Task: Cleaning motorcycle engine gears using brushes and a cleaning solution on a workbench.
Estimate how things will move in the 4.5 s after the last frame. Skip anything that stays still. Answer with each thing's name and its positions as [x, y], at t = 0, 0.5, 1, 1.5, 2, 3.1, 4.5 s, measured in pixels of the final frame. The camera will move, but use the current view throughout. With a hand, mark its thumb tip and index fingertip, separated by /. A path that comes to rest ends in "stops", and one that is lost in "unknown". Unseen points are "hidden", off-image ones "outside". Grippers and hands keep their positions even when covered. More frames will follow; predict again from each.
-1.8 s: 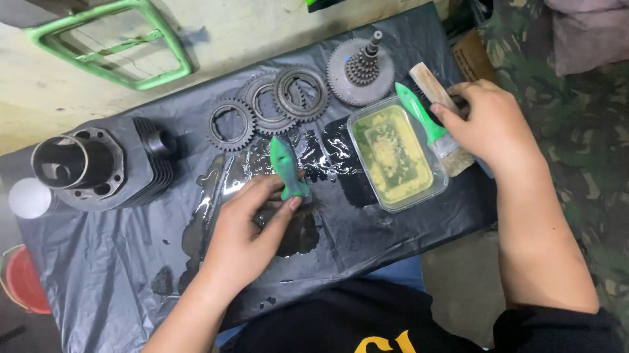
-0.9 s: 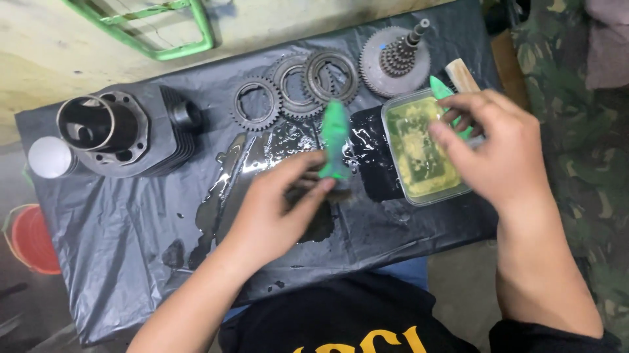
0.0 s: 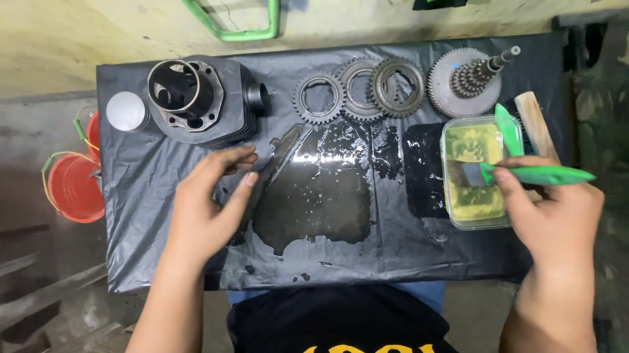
green-handled paintbrush: [513, 175] [541, 182] [557, 183] [559, 178] [522, 179] [542, 161] [522, 169]
small dark ring gear: [318, 98] [318, 98] [326, 99] [337, 105] [325, 158] [331, 159] [327, 152]
left hand: [251, 176]/[253, 156] [344, 134]/[340, 80] [335, 128]/[328, 83] [356, 131]/[348, 65] [330, 166]/[337, 126] [300, 122]/[354, 129] [347, 165]/[335, 121]
right hand: [500, 170]/[506, 167] [513, 174]/[520, 164] [541, 174]/[549, 165] [537, 167]/[543, 158] [495, 172]/[499, 163] [534, 158]/[545, 140] [505, 152]/[508, 149]

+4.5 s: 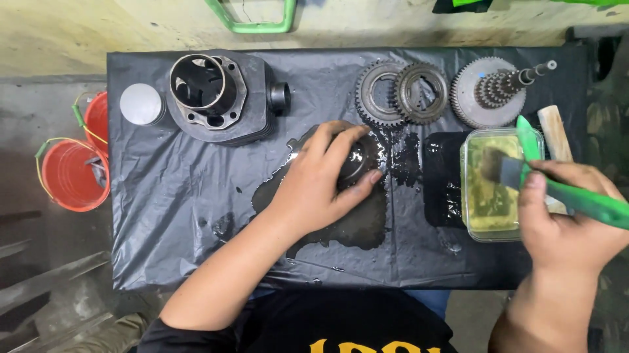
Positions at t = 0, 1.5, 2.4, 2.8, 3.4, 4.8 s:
green-handled paintbrush: [552, 186] [549, 179] [557, 175] [539, 173] [581, 165] [470, 200]
small dark ring gear: [356, 160] [344, 157] [328, 161] [339, 158] [346, 155] [351, 167]
left hand: [377, 175]/[365, 129] [354, 162]/[358, 137] [348, 160]/[356, 142] [341, 150]/[357, 147] [336, 143]/[353, 144] [331, 140]/[357, 148]
right hand: [536, 168]/[537, 165] [550, 179]/[562, 165] [553, 175]/[543, 174] [558, 164]/[543, 166] [581, 157]/[586, 146] [463, 202]/[451, 183]

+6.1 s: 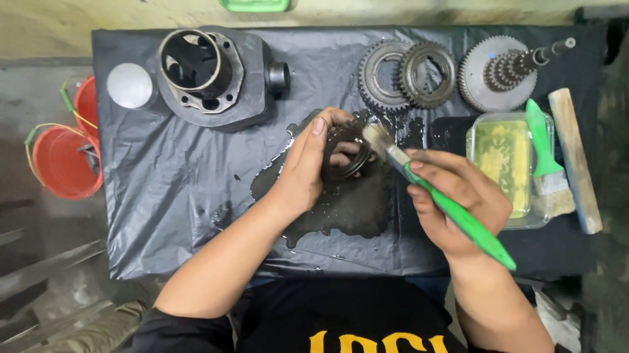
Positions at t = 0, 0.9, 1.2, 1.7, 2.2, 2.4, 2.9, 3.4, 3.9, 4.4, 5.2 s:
green-handled paintbrush: [430, 191] [416, 152] [418, 171] [419, 179] [401, 185] [397, 208] [405, 194] [401, 185] [404, 198] [400, 191] [406, 180]
small dark ring gear: [344, 150] [326, 133] [325, 132] [328, 133] [337, 140] [339, 140] [334, 134] [337, 136] [336, 135] [328, 135] [327, 135]
left hand: [320, 118]/[353, 130] [284, 108]/[322, 100] [285, 107]/[325, 98] [283, 110]/[327, 101] [308, 120]/[343, 111] [304, 124]/[346, 112] [302, 122]/[345, 104] [303, 123]/[350, 107] [300, 120]/[348, 105] [282, 117]/[331, 100] [280, 114]/[329, 99]
right hand: [413, 189]/[413, 168] [387, 155]/[388, 129] [376, 156]/[381, 140] [380, 164]/[383, 154] [365, 178]/[367, 159] [354, 204]/[351, 185] [368, 191]/[367, 168] [365, 184]/[366, 163] [369, 189]/[359, 181] [365, 170]/[367, 165] [373, 162]/[374, 153]

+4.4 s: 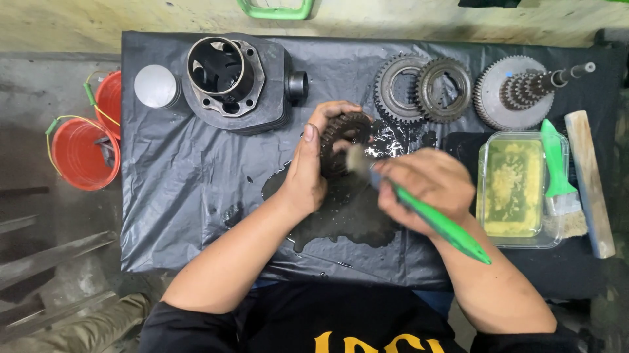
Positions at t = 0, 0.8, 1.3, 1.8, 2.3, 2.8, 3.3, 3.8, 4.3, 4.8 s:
green-handled paintbrush: [413, 202] [420, 192] [427, 187] [440, 181] [442, 192] [379, 201] [445, 189] [445, 182] [433, 181] [513, 179]
small dark ring gear: [344, 143] [344, 143] [352, 153] [349, 150] [348, 147] [344, 143] [387, 142] [379, 178] [371, 175] [354, 149]
left hand: [302, 123]/[349, 108] [300, 120]/[347, 108] [321, 130]/[368, 120] [319, 130]/[367, 120] [316, 133]/[360, 114] [306, 136]/[343, 102] [330, 138]/[361, 110] [353, 141]/[391, 146] [349, 140]/[391, 149] [326, 120]/[380, 122]
right hand: [379, 179]/[381, 174] [387, 172]/[388, 163] [392, 171]/[394, 156] [414, 162]/[414, 146] [421, 175]/[409, 157] [352, 176]/[357, 163] [402, 159]/[407, 150] [395, 178]/[396, 167] [391, 169]/[391, 161] [559, 201]/[477, 140]

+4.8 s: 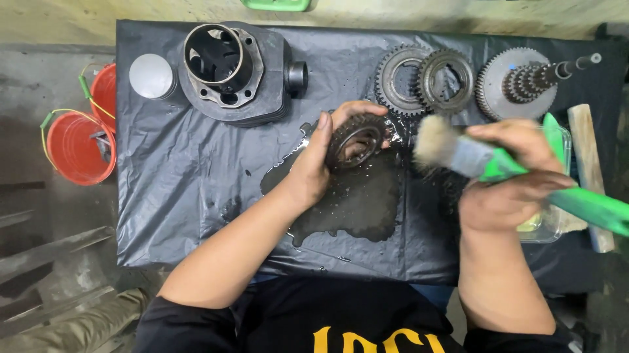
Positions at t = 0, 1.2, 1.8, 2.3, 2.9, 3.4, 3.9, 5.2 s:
green-handled paintbrush: [516, 174] [451, 179] [564, 171] [598, 179] [611, 182] outside outside [579, 171]
small dark ring gear: [355, 142] [352, 140] [342, 127] [343, 127] [353, 128] stops
wooden wire brush: [590, 172] [590, 172] [590, 172] [590, 172] [590, 172] [590, 172] [590, 172] outside
left hand: [326, 112]/[382, 115] [318, 122]/[365, 105] [310, 114]/[351, 96] [316, 114]/[350, 93] [329, 117]/[354, 96] [331, 114]/[358, 96] [329, 115]/[359, 98] [328, 114]/[359, 101]
right hand: [564, 195]/[480, 134] [415, 163]/[401, 145] [519, 151]/[491, 131] [598, 159]/[615, 167] [618, 163]/[626, 171] outside outside [617, 155]/[613, 140]

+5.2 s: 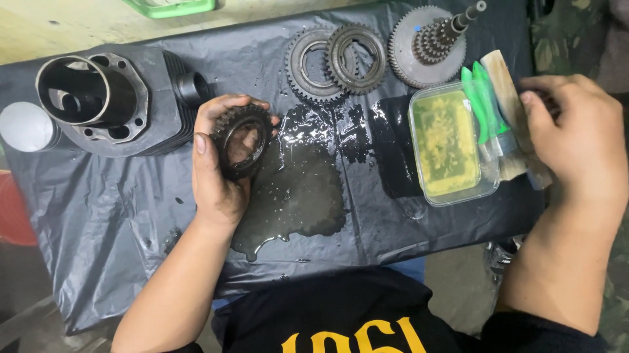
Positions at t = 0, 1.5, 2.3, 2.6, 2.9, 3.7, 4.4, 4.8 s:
small dark ring gear: [243, 141] [243, 144] [244, 146] [239, 126] [237, 129] [243, 131] [243, 130] [249, 133]
wooden wire brush: [516, 119] [511, 121] [214, 144] [228, 166] [241, 150] [244, 132] [242, 131] [239, 121]
left hand: [199, 136]/[246, 108] [199, 136]/[248, 110] [188, 117]/[248, 99] [180, 114]/[235, 86] [182, 119]/[236, 89] [189, 118]/[239, 85] [190, 114]/[240, 81] [200, 116]/[249, 86]
right hand: [531, 97]/[524, 83] [530, 108]/[508, 95] [318, 135]/[311, 95] [283, 162]/[266, 133] [294, 157]/[278, 130] [303, 143]/[294, 121] [298, 143]/[293, 125] [309, 131]/[302, 107]

